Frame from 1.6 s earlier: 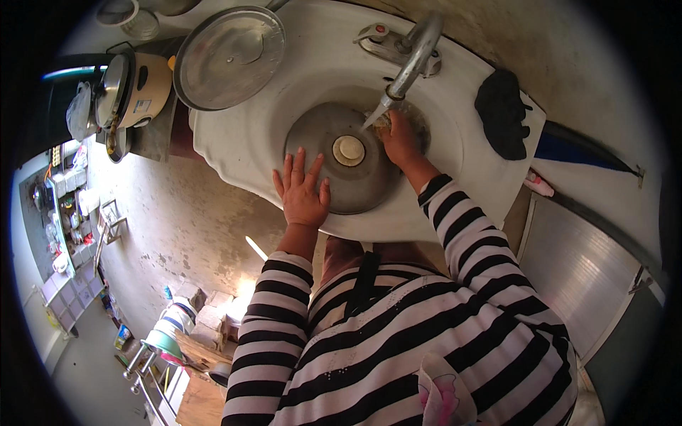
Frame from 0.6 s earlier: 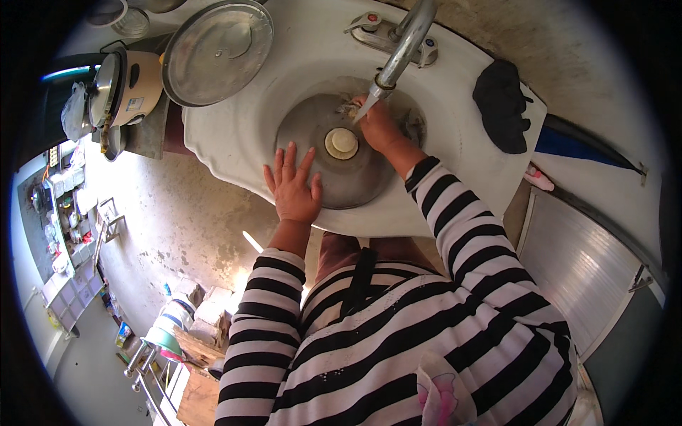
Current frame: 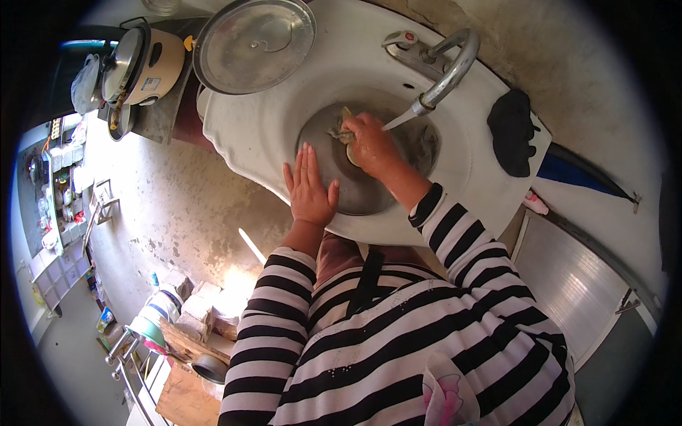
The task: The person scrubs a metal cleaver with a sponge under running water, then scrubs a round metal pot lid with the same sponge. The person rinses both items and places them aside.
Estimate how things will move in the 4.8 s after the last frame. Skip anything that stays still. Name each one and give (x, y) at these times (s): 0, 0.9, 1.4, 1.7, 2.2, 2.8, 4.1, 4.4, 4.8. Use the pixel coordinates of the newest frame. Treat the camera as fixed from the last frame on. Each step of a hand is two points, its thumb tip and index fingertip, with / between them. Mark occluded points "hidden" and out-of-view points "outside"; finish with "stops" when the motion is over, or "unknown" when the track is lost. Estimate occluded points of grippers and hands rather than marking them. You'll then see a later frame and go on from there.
yellow sponge with steel scourer: (345, 127) (353, 104) (337, 105) (302, 140) (388, 145) (421, 150) hidden hidden hidden
left hand: (337, 179)/(312, 147) (347, 182)/(307, 148) (355, 190)/(302, 151) (354, 189)/(303, 150) (345, 180)/(313, 146) (333, 174)/(316, 143) (324, 120)/(308, 116) (302, 135)/(300, 135) (318, 203)/(313, 199)
right hand: (353, 135)/(349, 126) (356, 112)/(359, 100) (343, 113)/(340, 106) (317, 141)/(310, 130) (389, 148)/(387, 133) (420, 149)/(428, 126) (413, 195)/(410, 165) (404, 187)/(400, 157) (391, 173)/(377, 150)

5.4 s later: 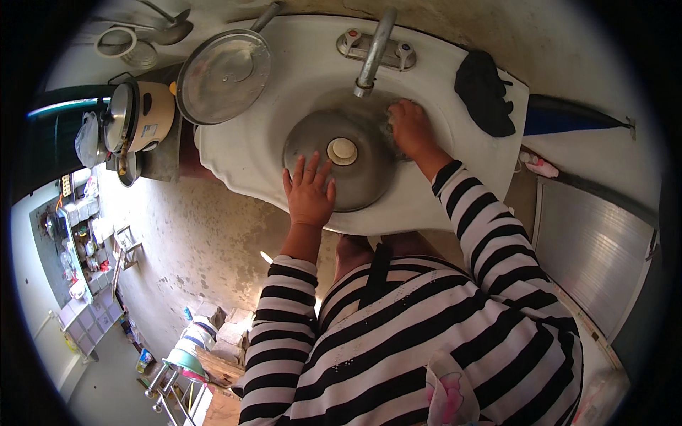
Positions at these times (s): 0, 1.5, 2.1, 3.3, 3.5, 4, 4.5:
yellow sponge with steel scourer: (392, 117) (364, 129) (375, 141) (346, 173) (367, 153) (367, 165) (371, 167)
left hand: (331, 181)/(327, 162) (330, 183)/(330, 163) (329, 184)/(328, 164) (320, 180)/(314, 160) stops
right hand: (395, 123)/(390, 108) (369, 147)/(360, 123) (380, 156)/(375, 132) (362, 173)/(353, 159) (373, 168)/(362, 155) (385, 166)/(366, 155) (388, 164)/(365, 145)

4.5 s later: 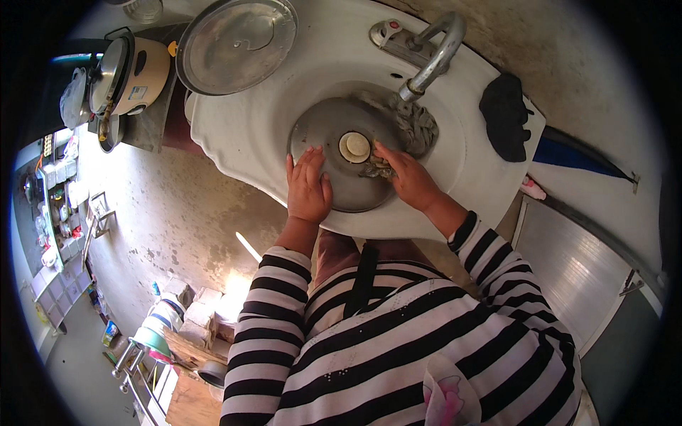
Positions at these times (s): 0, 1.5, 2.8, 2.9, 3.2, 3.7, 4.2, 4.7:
yellow sponge with steel scourer: (377, 167) (338, 147) (339, 167) (335, 158) (341, 179) (336, 181) (332, 163) (328, 156)
right hand: (395, 167)/(375, 144) (338, 172)/(331, 148) (347, 189)/(345, 161) (337, 178)/(338, 149) (346, 193)/(348, 156) (335, 186)/(343, 152) (332, 181)/(336, 139) (334, 181)/(332, 145)

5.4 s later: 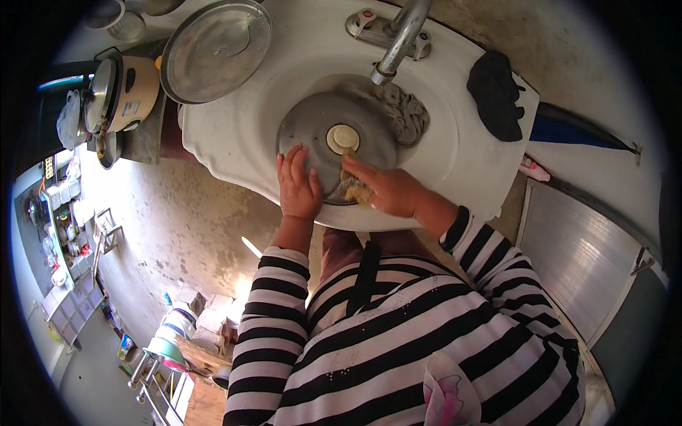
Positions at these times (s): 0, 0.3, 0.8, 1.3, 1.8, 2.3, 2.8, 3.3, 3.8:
yellow sponge with steel scourer: (355, 189) (356, 178) (357, 192) (328, 139) (354, 134) (358, 108) (307, 132) (294, 141) (309, 131)
left hand: (314, 168)/(305, 148) (313, 168)/(305, 149) (314, 168)/(306, 149) (314, 169)/(308, 148) (316, 170)/(310, 148) (317, 170)/(307, 149) (317, 177)/(310, 162) (319, 176)/(313, 163) unknown
right hand: (375, 192)/(356, 160) (373, 179)/(351, 148) (376, 190)/(359, 168) (350, 145)/(341, 123) (368, 139)/(363, 112) (363, 103)/(366, 97) (319, 147)/(312, 139) (309, 140)/(308, 133) (322, 130)/(320, 128)

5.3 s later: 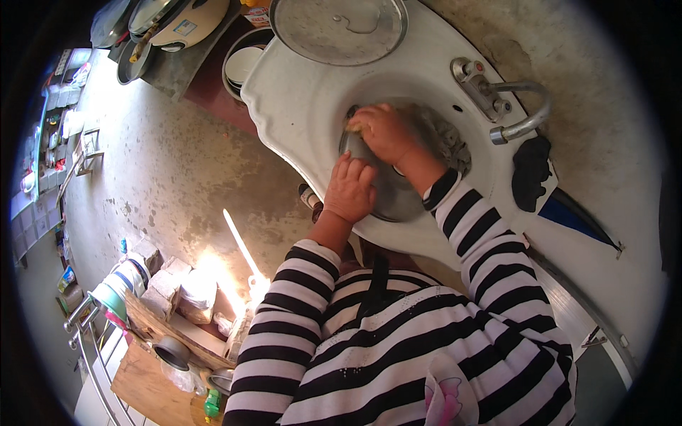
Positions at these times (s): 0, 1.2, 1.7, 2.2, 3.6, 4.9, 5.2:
round metal pot lid with cream knob: (394, 160) (371, 154) (386, 158) (422, 152) (407, 170) (416, 167) (381, 152)
yellow sponge with steel scourer: (354, 121) (437, 137) (440, 75) (426, 126) (418, 119) (431, 105) (367, 122)
left hand: (369, 186)/(375, 170) (332, 166)/(338, 159) (363, 169)/(363, 151) (420, 160)/(419, 139) (407, 166)/(395, 127) (407, 192)/(399, 167) (358, 192)/(354, 166)
right hand: (369, 123)/(358, 119) (439, 140)/(441, 124) (447, 81)/(443, 72) (426, 152)/(423, 132) (424, 129)/(428, 112) (430, 115)/(428, 105) (376, 132)/(375, 111)

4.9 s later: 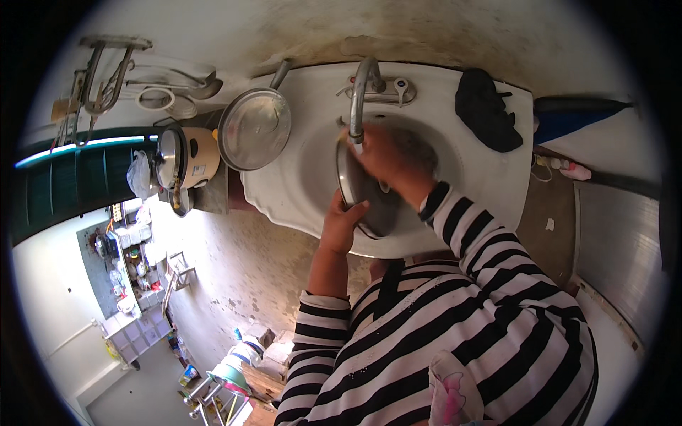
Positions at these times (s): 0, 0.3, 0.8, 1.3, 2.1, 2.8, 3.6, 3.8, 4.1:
round metal pot lid with cream knob: (368, 186) (355, 187) (351, 189) (353, 186) (356, 191) stops
yellow sponge with steel scourer: (346, 136) (326, 175) (373, 198) (364, 201) (341, 154) (335, 201) (382, 202) (360, 206) (337, 183)
left hand: (367, 209)/(359, 193) (350, 225)/(343, 207) (333, 218)/(335, 208) (333, 217)/(337, 207) (340, 216)/(347, 212) (352, 222)/(340, 211) (326, 216)/(346, 210) (325, 214)/(347, 205) (324, 216)/(346, 204)
right hand: (349, 144)/(347, 138) (337, 177)/(327, 163) (373, 206)/(364, 185) (376, 217)/(366, 198) (337, 173)/(329, 160) (343, 222)/(328, 210) (383, 207)/(374, 192) (368, 220)/(356, 205) (343, 197)/(335, 181)

